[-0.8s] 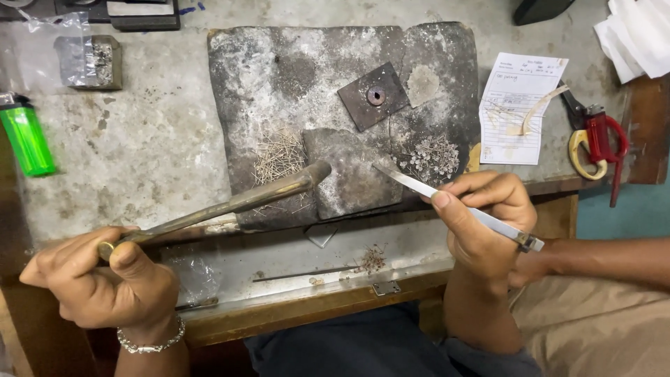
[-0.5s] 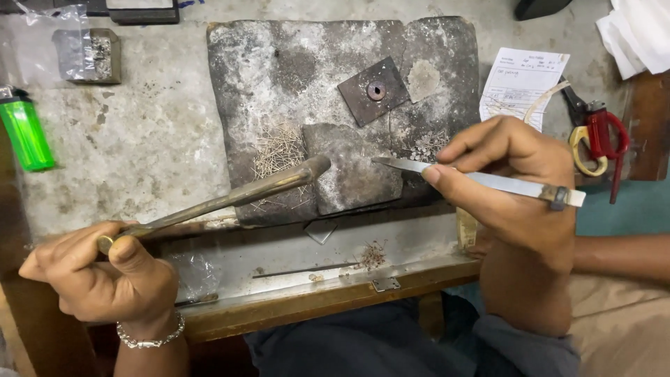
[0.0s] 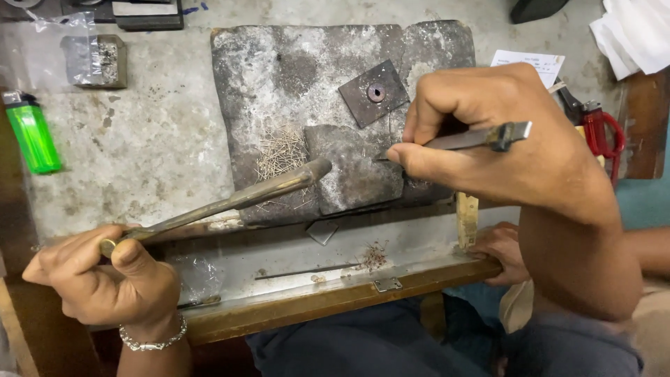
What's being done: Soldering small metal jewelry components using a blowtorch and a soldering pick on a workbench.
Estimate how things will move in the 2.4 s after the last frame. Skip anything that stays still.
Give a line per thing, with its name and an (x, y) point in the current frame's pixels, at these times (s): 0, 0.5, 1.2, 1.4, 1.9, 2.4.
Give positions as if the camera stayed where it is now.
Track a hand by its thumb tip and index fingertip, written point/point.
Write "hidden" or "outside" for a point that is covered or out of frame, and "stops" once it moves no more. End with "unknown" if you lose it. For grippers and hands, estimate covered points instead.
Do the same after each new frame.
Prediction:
brass blowtorch: (218, 207) (218, 210) (218, 206) (228, 211) (232, 212) (236, 212)
steel tweezers: (461, 140) (460, 130) (455, 179) (436, 202) (429, 211) (432, 212)
left hand: (123, 248)/(114, 237) (122, 251)/(112, 239) (122, 247)/(114, 241) (133, 245)/(126, 239) (141, 239)/(145, 237) (145, 236)/(144, 233)
right hand: (390, 148)/(433, 156) (395, 141)/(426, 149) (427, 181)/(453, 177) (428, 201)/(454, 206) (417, 210)/(441, 214) (422, 213)/(444, 215)

